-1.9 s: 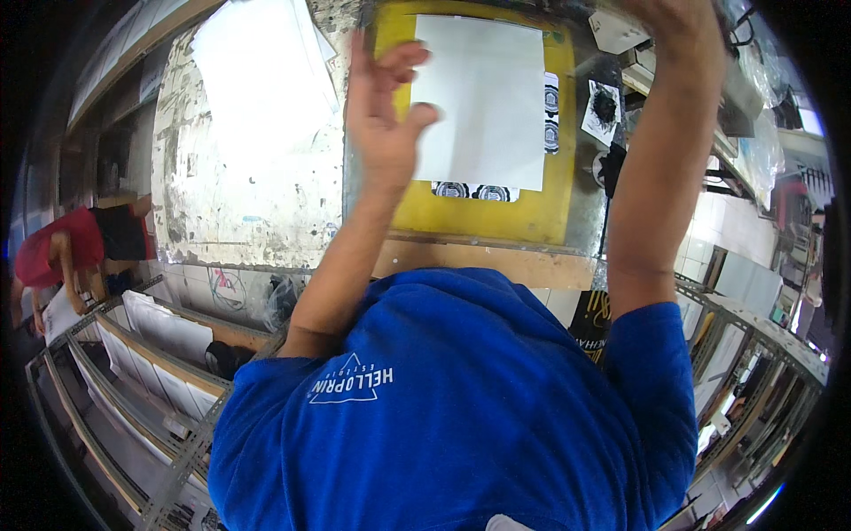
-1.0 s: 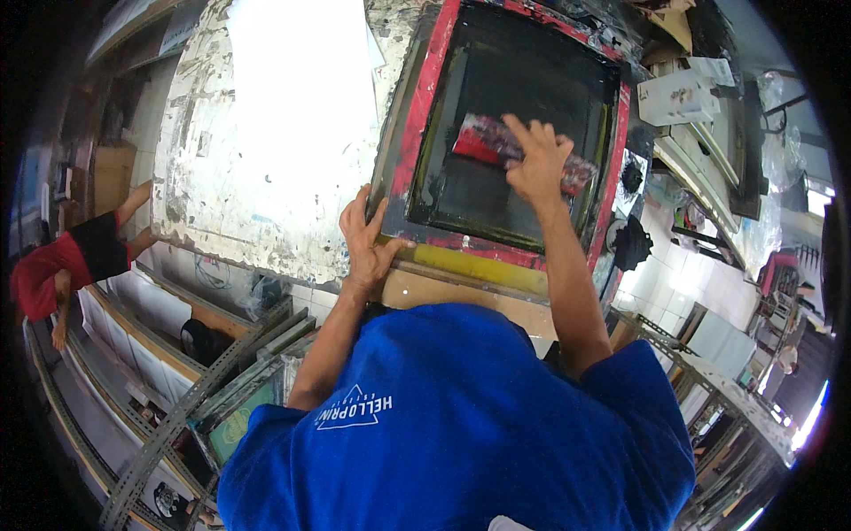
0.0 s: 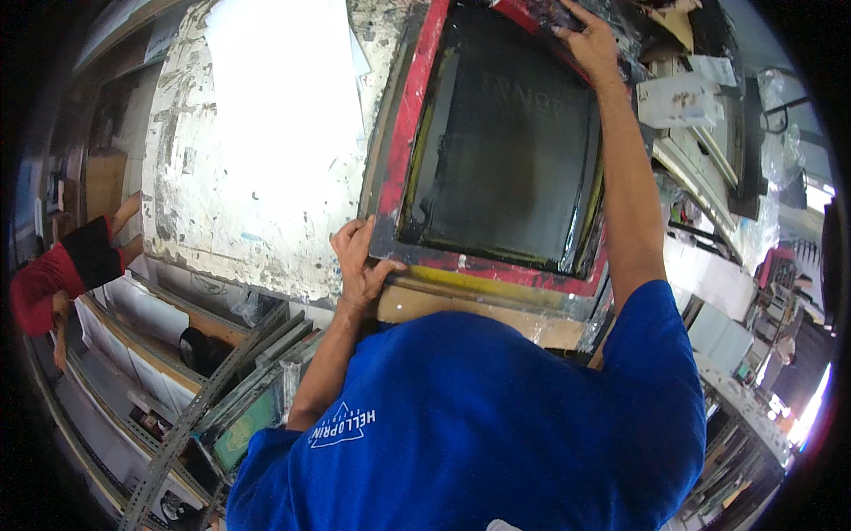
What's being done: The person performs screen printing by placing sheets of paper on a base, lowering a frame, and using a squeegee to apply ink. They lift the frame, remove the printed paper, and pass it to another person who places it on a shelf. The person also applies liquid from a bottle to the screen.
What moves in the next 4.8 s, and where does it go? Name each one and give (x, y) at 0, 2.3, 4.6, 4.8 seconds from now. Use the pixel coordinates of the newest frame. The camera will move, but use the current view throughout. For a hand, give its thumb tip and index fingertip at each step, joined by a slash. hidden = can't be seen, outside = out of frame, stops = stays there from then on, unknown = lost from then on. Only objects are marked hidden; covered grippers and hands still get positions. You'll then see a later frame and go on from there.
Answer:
red screen printing frame: (505, 143) outside (551, 106) (544, 158)
ink-stained red squeegee: (552, 16) hidden hidden (550, 216)
left hand: (407, 266)/(373, 217) (172, 180)/(166, 184) (478, 195)/(370, 68) (398, 231)/(376, 190)

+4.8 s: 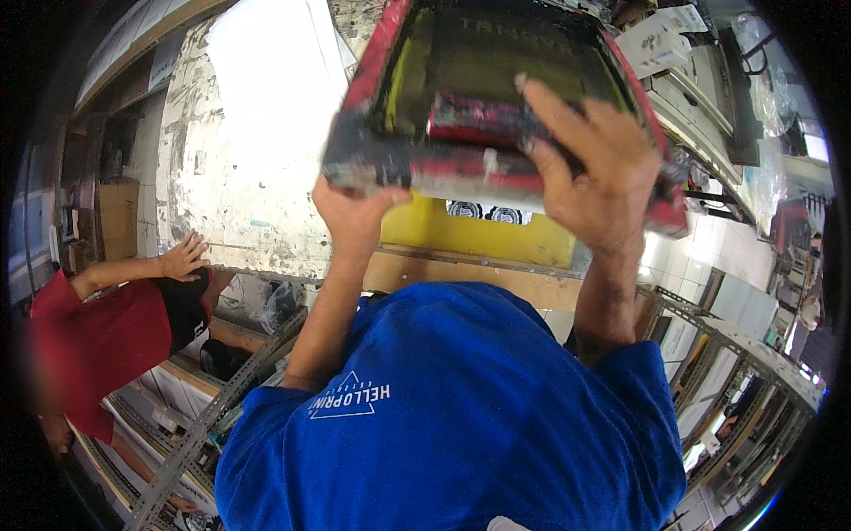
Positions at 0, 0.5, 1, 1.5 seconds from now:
red screen printing frame: (503, 86) (492, 105) stops
ink-stained red squeegee: (512, 125) (501, 180) (510, 54) (507, 6)
left hand: (388, 185)/(364, 150) (409, 229)/(377, 183) (412, 235)/(377, 191) (415, 238)/(376, 191)
right hand: (538, 145)/(524, 87) (491, 193)/(476, 149) (503, 61)/(487, 23) (496, 7)/outside

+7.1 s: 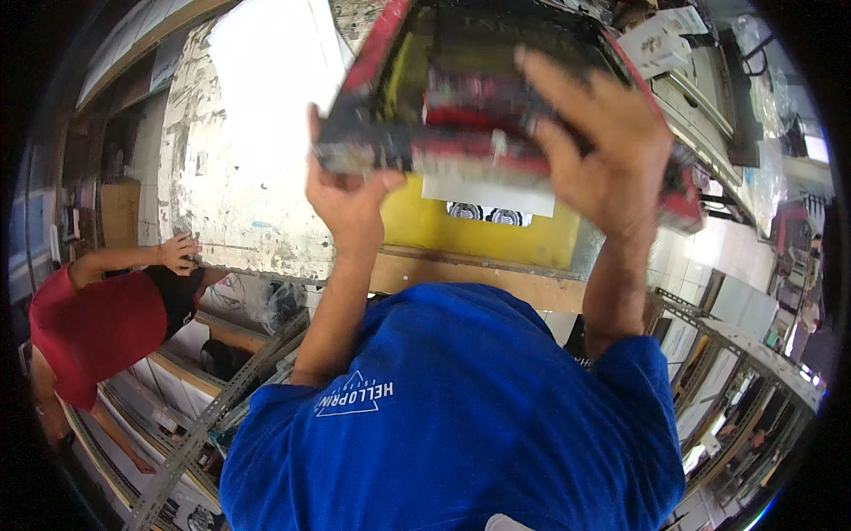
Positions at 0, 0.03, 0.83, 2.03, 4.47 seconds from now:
red screen printing frame: (503, 77) (502, 88) (488, 103) (496, 100) outside
ink-stained red squeegee: (512, 104) (512, 125) (505, 97) (521, 136) hidden
left hand: (402, 171)/(337, 117) (403, 183)/(344, 133) (408, 233)/(378, 195) (408, 230)/(366, 189) (326, 114)/(316, 107)
right hand: (542, 122)/(527, 62) (531, 143)/(515, 89) (500, 109)/(483, 65) (512, 140)/(484, 112) unknown

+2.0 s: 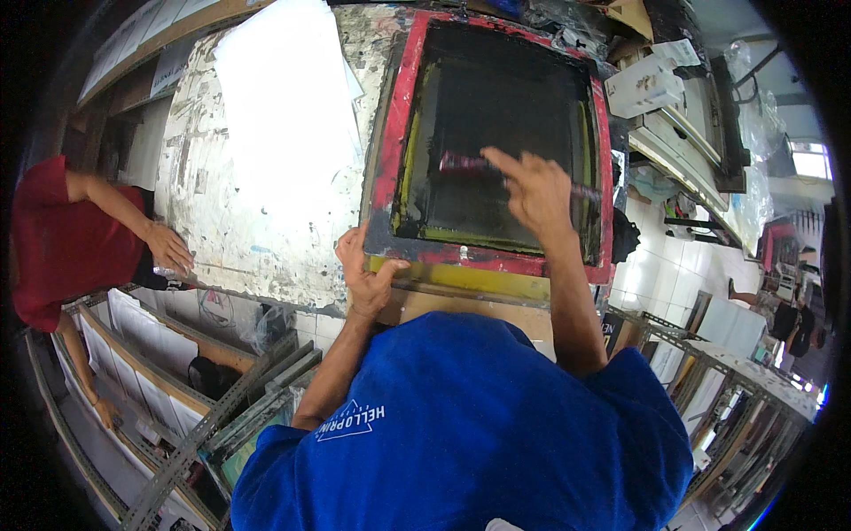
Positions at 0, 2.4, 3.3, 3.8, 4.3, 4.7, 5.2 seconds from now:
red screen printing frame: (497, 139) outside hidden hidden hidden (503, 151) (497, 143)
ink-stained red squeegee: (520, 177) hidden hidden hidden hidden (515, 206) (499, 202)
white paper sheet: hidden (285, 97) (478, 140) (491, 158) (514, 166) hidden hidden
left hand: (407, 262)/(368, 221) (330, 141)/(320, 134) (504, 201)/(513, 169) (512, 224)/(525, 192) (520, 188)/(497, 119) (414, 257)/(363, 199) (405, 261)/(378, 219)
right hand: (511, 180)/(487, 152) outside unknown

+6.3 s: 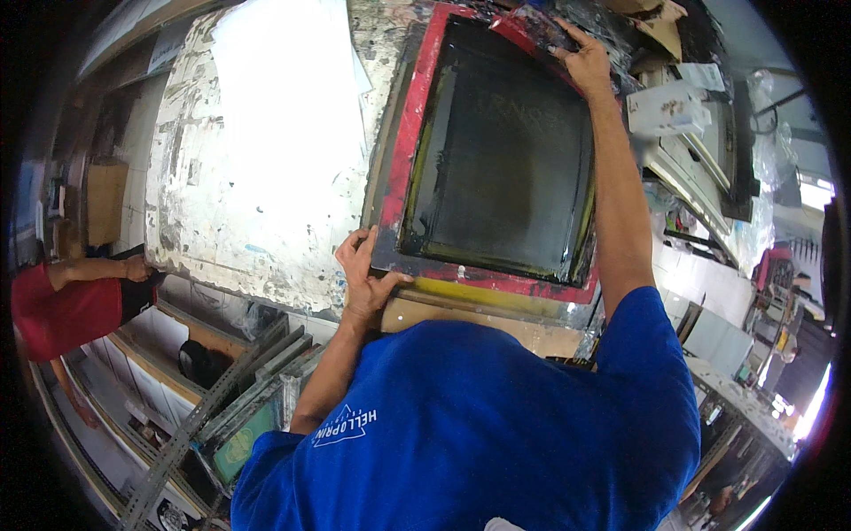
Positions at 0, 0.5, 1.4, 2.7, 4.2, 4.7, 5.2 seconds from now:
red screen printing frame: (503, 157) (532, 161) (684, 75) (627, 29) hidden (635, 115) hidden
ink-stained red squeegee: (552, 40) (548, 217) hidden hidden hidden hidden hidden
white paper sheet: hidden hidden (499, 167) (194, 237) (194, 237) (194, 237) hidden
white paper sheet: hidden hidden hidden (277, 95) (554, 192) (559, 206) (566, 245)
white paper sheet: hidden hidden hidden hidden (341, 113) (341, 113) (304, 105)
left hand: (410, 278)/(378, 228) (419, 271)/(355, 207) (457, 71)/(448, 62) (348, 145)/(337, 137) (520, 244)/(537, 221) (522, 257)/(542, 233) (328, 162)/(302, 133)
right hand: (553, 53)/(551, 21) (547, 225)/(540, 171) unknown

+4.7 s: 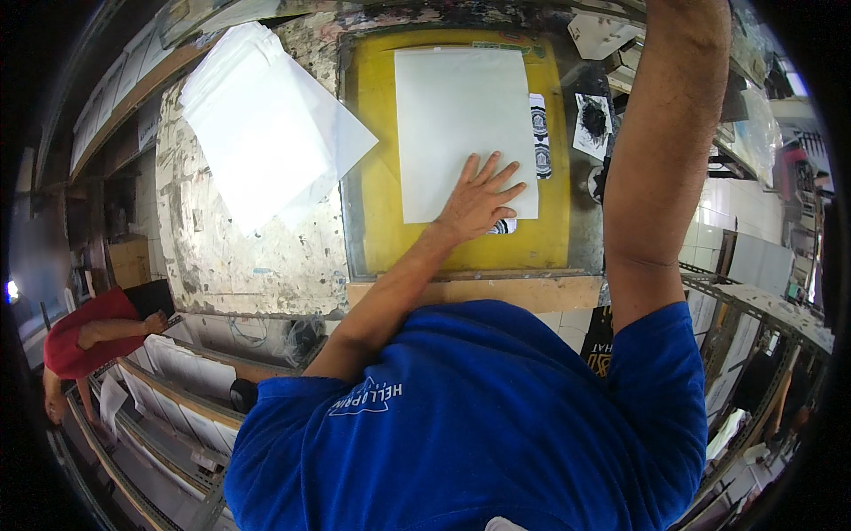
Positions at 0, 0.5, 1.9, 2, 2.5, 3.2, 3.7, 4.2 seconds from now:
red screen printing frame: (439, 7) hidden (452, 120) (451, 120) (458, 120) (449, 97) outside outside
ink-stained red squeegee: hidden hidden (465, 48) (460, 31) (458, 1) (457, 145) hidden hidden
white paper sheet: (465, 133) (449, 157) (449, 157) (449, 157) (449, 157) (449, 157) (449, 157) (452, 108)
white paper sheet: (277, 133) (252, 134) (239, 137) stops
left hand: (512, 215)/(524, 186) (304, 178)/(275, 160) (404, 260)/(365, 225) (404, 260)/(364, 225) (405, 264)/(362, 227) (352, 208)/(288, 177) (378, 54)/(358, 43) (381, 54)/(382, 52)
right hand: outside outside (462, 57)/(434, 22) (457, 44)/(432, 11) (467, 7)/outside (495, 158)/(426, 103) unknown

